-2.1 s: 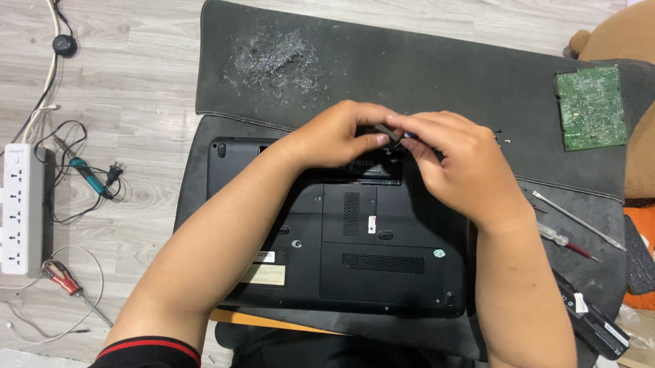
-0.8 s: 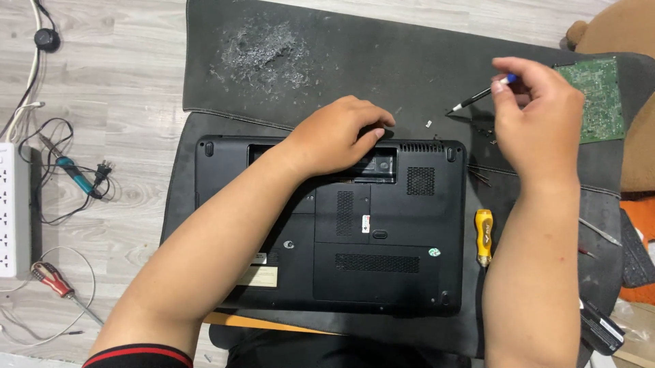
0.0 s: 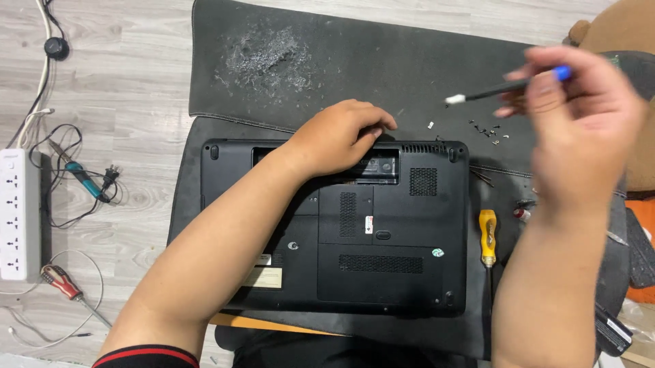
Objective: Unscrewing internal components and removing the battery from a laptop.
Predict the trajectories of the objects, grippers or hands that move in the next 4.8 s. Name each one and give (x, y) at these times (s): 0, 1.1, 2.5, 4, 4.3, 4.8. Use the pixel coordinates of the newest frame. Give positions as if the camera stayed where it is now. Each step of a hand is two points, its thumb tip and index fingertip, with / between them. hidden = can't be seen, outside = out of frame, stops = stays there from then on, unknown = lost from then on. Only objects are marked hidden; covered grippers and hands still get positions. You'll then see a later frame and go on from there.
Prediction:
black precision screwdriver with blue cap: (507, 87) (403, 153) hidden (401, 163) (378, 163) (377, 161)
left hand: (370, 133)/(389, 127) (365, 120)/(389, 116) (379, 173)/(385, 151) (356, 117)/(378, 110) (354, 117)/(376, 108) (348, 127)/(378, 122)
right hand: (527, 73)/(532, 55) (416, 140)/(412, 143) (391, 158)/(380, 145) (410, 157)/(434, 168) (391, 159)/(393, 152) (400, 170)/(390, 165)

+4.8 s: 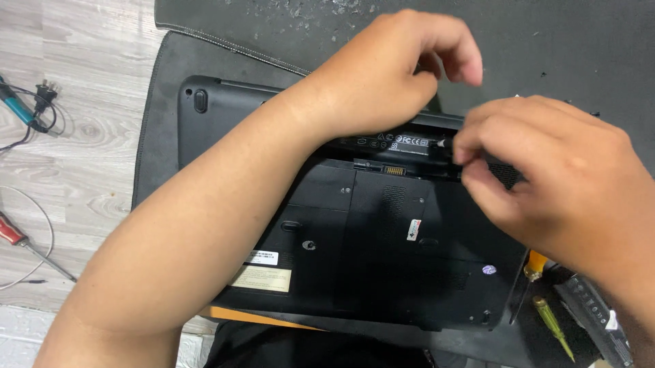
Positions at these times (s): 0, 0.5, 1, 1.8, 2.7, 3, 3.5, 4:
black precision screwdriver with blue cap: (448, 143) (459, 147) (461, 143) (464, 136) (482, 125) (470, 132) (494, 120) (493, 122)
left hand: (413, 84)/(465, 84) (414, 106)/(453, 112) (433, 144)/(456, 142) (444, 162)/(458, 130) (444, 151)/(466, 124) (435, 146)/(459, 128) (408, 72)/(458, 30) (408, 78)/(456, 58)
right hand: (479, 160)/(472, 155) (464, 133)/(481, 116) (485, 158)/(456, 137) (455, 135)/(466, 117) (483, 136)/(484, 107) (479, 148)/(467, 112) (501, 122)/(525, 86) (499, 125)/(521, 92)

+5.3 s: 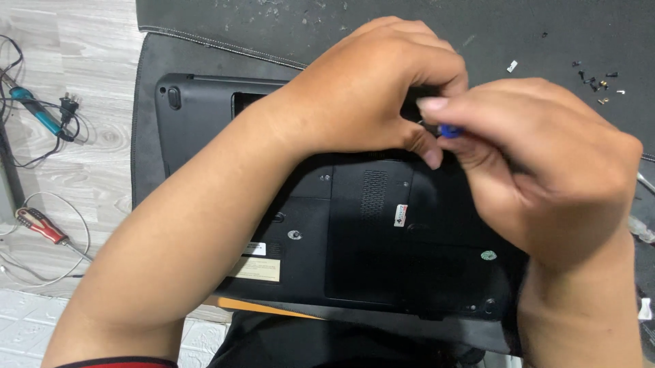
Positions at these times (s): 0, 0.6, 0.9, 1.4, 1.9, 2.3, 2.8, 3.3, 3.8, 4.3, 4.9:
black precision screwdriver with blue cap: (438, 130) (473, 115) (465, 127) (448, 123) (448, 114) (455, 135) (448, 110) (470, 97) (478, 91) (478, 91) (474, 94)
left hand: (432, 162)/(445, 109) (426, 137)/(469, 109) (426, 129)/(447, 108) (421, 140)/(436, 104) (432, 148)/(428, 99) (415, 131)/(430, 112) (427, 135)/(433, 101) (380, 87)/(426, 73) (371, 81)/(406, 73) stops
right hand: (452, 128)/(442, 105) (470, 121)/(471, 76) (450, 137)/(449, 103) (435, 126)/(446, 96) (453, 108)/(459, 84) (436, 144)/(437, 123) (462, 115)/(456, 94) (473, 85)/(490, 52) (483, 68)/(508, 45) (487, 64)/(512, 52) (485, 67)/(508, 59)

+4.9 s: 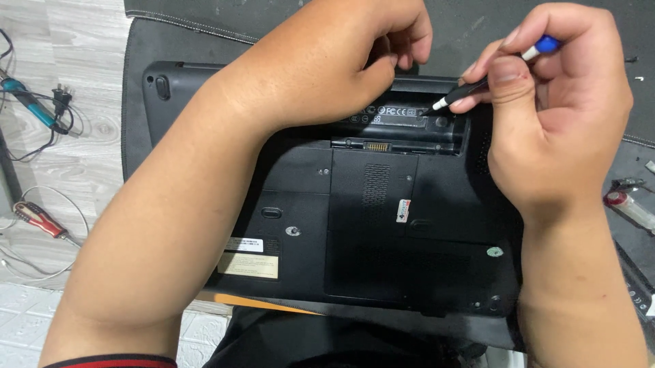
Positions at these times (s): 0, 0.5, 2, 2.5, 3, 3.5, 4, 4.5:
black precision screwdriver with blue cap: (484, 81) (485, 86) (470, 97) (445, 111) (443, 110) (473, 97) (457, 105) (458, 115)
left hand: (375, 65)/(408, 62) (386, 67)/(412, 64) (378, 73)/(422, 69) (380, 74)/(423, 67) (379, 72)/(422, 68) (378, 71)/(422, 67) (376, 81)/(435, 74) (428, 124)/(442, 100)
right hand: (497, 51)/(523, 41) (493, 57)/(523, 50) (478, 74)/(500, 70) (473, 88)/(483, 97) (473, 88)/(479, 92) (484, 71)/(510, 70) (472, 85)/(483, 85) (451, 113)/(455, 92)

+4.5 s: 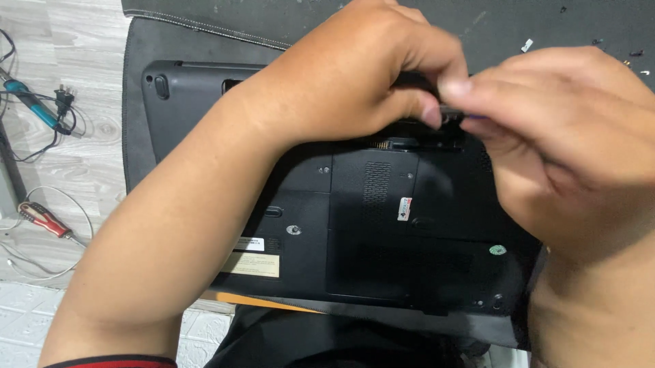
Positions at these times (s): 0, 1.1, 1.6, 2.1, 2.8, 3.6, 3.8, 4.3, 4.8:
black precision screwdriver with blue cap: (457, 112) (511, 75) (485, 85) (459, 99) (458, 114) (454, 105) (456, 100) stops
left hand: (428, 122)/(441, 98) (452, 68)/(473, 36) outside/(426, 6) (415, 1)/(421, 15) (435, 136)/(439, 96) (418, 122)/(448, 110) (436, 132)/(437, 80) (419, 121)/(459, 91) (418, 119)/(440, 101)
right hand: (451, 111)/(455, 89) (547, 46)/(572, 13) (504, 59)/(536, 34) (467, 85)/(470, 64) (468, 124)/(460, 100) (471, 111)/(443, 91) (478, 110)/(445, 81) (482, 106)/(459, 78) (470, 106)/(455, 73)

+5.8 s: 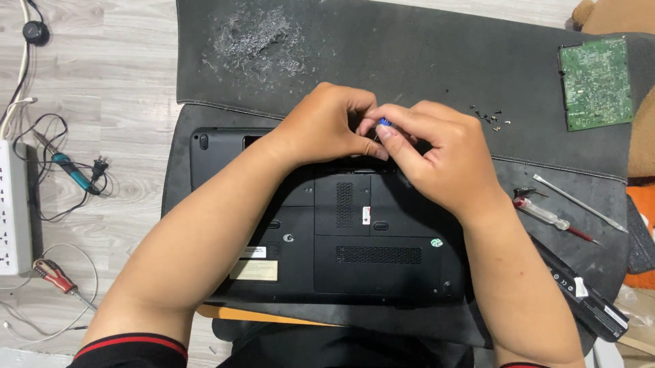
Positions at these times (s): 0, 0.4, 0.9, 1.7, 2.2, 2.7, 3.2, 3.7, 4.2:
black precision screwdriver with blue cap: (381, 127) (377, 129) (384, 128) (388, 125) (330, 127) (298, 128) (300, 134) stops
left hand: (377, 155)/(367, 134) (378, 161)/(365, 134) (366, 151)/(380, 138) (366, 141)/(386, 130) (235, 135)/(248, 98) (262, 155)/(270, 125) (268, 150)/(271, 126) (277, 151)/(279, 125) (276, 152)/(282, 128)
right hand: (385, 133)/(376, 114) (382, 138)/(372, 119) (387, 137)/(379, 117) (398, 125)/(391, 108) (330, 130)/(330, 103) (299, 127)/(294, 107) (298, 134)/(293, 119) (303, 130)/(300, 116) (297, 133)/(293, 120)

